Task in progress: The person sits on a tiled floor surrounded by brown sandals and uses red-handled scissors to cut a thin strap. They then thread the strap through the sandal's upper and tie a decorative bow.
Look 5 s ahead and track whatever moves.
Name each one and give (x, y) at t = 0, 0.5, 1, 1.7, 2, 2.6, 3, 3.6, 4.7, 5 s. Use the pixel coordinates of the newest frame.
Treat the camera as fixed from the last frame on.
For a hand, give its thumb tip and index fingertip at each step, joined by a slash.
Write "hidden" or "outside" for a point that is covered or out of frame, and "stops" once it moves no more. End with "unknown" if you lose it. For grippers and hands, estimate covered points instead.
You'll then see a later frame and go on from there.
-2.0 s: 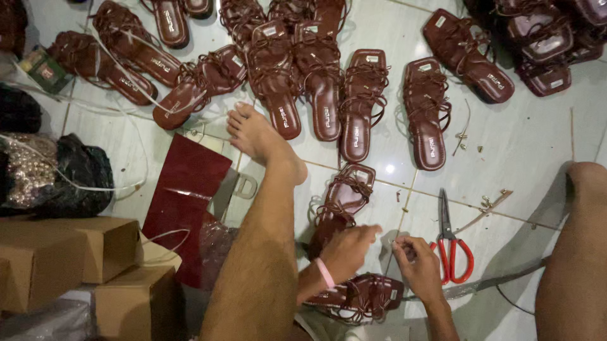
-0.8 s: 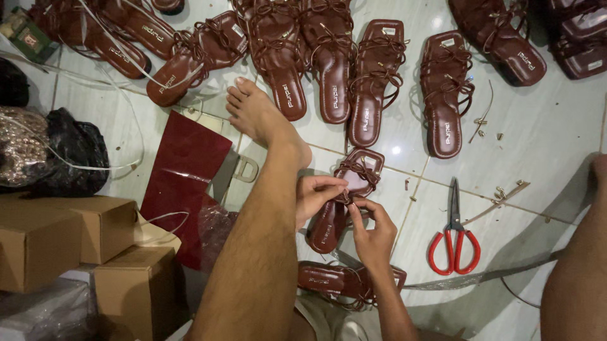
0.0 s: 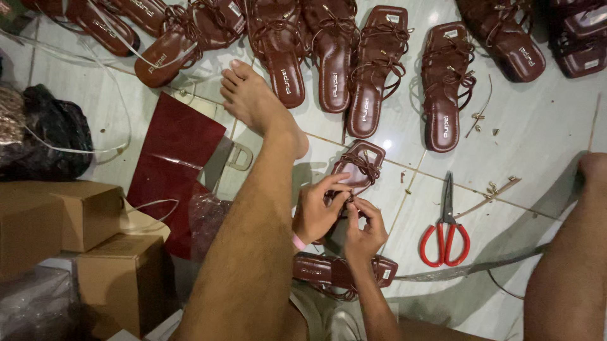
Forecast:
brown strappy sandal: (347, 191) (350, 193) (350, 194) (353, 198) (355, 198) (351, 195) (354, 197) (359, 206) (359, 211) (357, 211)
small gold metal strap tip: (350, 198) (353, 199) (355, 202) hidden hidden hidden (366, 204) (366, 210) (367, 217) (365, 217)
left hand: (346, 194)/(348, 174) (349, 196)/(346, 173) (350, 198)/(351, 179) (349, 202)/(359, 187) (355, 205)/(360, 185) (352, 200)/(351, 197) (355, 204)/(355, 201) (362, 211)/(361, 210) (363, 219)/(361, 219) (362, 218)/(362, 215)
right hand: (351, 206)/(358, 202) (355, 207)/(359, 205) (355, 208)/(359, 206) (356, 206)/(354, 200) (360, 205)/(354, 201) (357, 206)/(357, 201) (373, 209)/(374, 202) (373, 211)/(370, 206) (372, 216)/(369, 212) (371, 217)/(369, 212)

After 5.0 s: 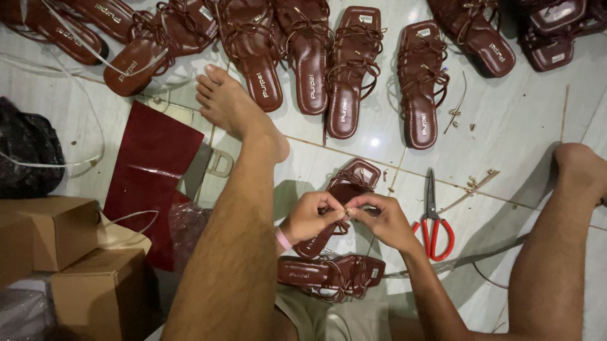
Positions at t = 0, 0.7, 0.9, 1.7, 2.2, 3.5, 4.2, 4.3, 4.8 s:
left hand: (343, 214)/(343, 211) (340, 216)/(337, 199) (341, 218)/(331, 204) (339, 217)/(331, 203) (340, 219)/(328, 206) (344, 226)/(336, 218) (341, 221)/(341, 218) stops

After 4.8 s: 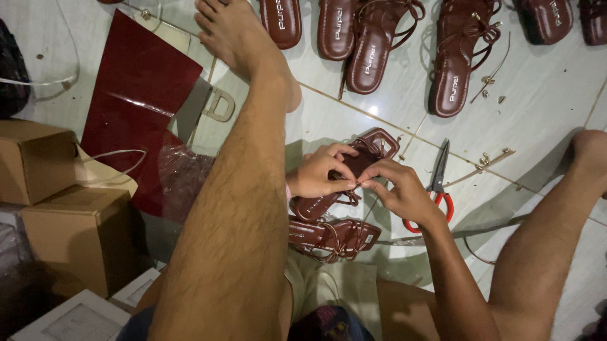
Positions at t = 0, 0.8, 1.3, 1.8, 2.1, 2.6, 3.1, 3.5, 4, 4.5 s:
left hand: (352, 188)/(350, 184) (351, 169)/(349, 158) (240, 35)/(225, 19) (265, 44)/(256, 31) (352, 199)/(349, 195) (352, 200)/(348, 196) (356, 200)/(354, 192) (355, 201)/(353, 194) stops
right hand: (363, 185)/(363, 179) (366, 190)/(363, 182) (369, 192)/(364, 183) (376, 197)/(363, 185) (372, 193)/(364, 183) (370, 197)/(361, 187) (368, 191)/(364, 180) (365, 190)/(364, 183) (363, 193)/(368, 189) (363, 197)/(363, 188)

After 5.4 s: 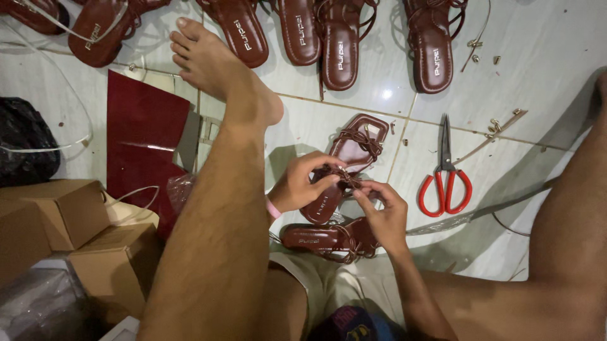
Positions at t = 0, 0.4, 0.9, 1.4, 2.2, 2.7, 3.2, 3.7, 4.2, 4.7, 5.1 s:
brown strappy sandal: (345, 169) (341, 169) (328, 162) (324, 163) (329, 158) (331, 157) (329, 156) (328, 159) (328, 161) (329, 157) (331, 156)
left hand: (335, 178)/(341, 163) (339, 175)/(343, 166) (319, 165)/(322, 160) (320, 159)/(321, 150) (337, 171)/(337, 168) (343, 175)/(340, 169) stops
right hand: (357, 194)/(362, 183) (372, 184)/(379, 173) (370, 170)/(378, 165) (412, 164)/(418, 158) (358, 177)/(358, 170) (351, 175)/(350, 169) stops

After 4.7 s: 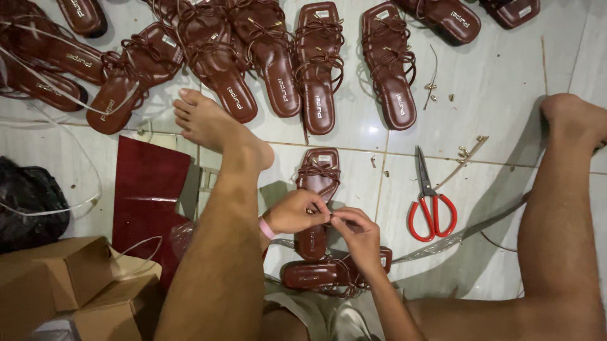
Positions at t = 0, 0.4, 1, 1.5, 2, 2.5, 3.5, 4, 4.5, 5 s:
small gold metal strap tip: (387, 173) (387, 173) (387, 173) (387, 173) (385, 179) (368, 193) (334, 219) (329, 221) stops
left hand: (328, 218)/(327, 215) (328, 218)/(327, 216) (327, 223)/(327, 217) (326, 222)/(326, 215) (322, 205)/(322, 191) (293, 170)/(269, 148) (326, 214)/(325, 214) (320, 212)/(320, 210) (320, 216)/(319, 216) (207, 117)/(197, 115)
right hand: (335, 221)/(335, 215) (336, 220)/(336, 217) (337, 220)/(331, 218) (348, 219)/(340, 220) (376, 188)/(390, 179) (356, 210)/(354, 207) (342, 224)/(338, 221) (337, 226)/(335, 221) stops

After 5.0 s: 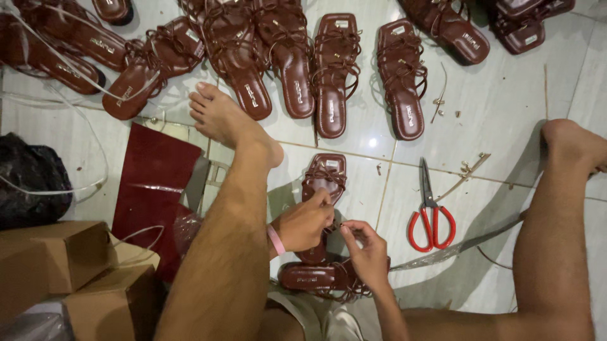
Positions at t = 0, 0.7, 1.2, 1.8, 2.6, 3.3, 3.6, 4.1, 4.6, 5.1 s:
left hand: (223, 106)/(213, 104) (205, 88)/(200, 88) (329, 215)/(333, 212) (331, 223)/(330, 219) (333, 222)/(334, 221) (333, 220)/(334, 218) (334, 219)/(333, 218) (334, 227)/(334, 221) (332, 220)/(331, 218) (334, 221)/(332, 217)

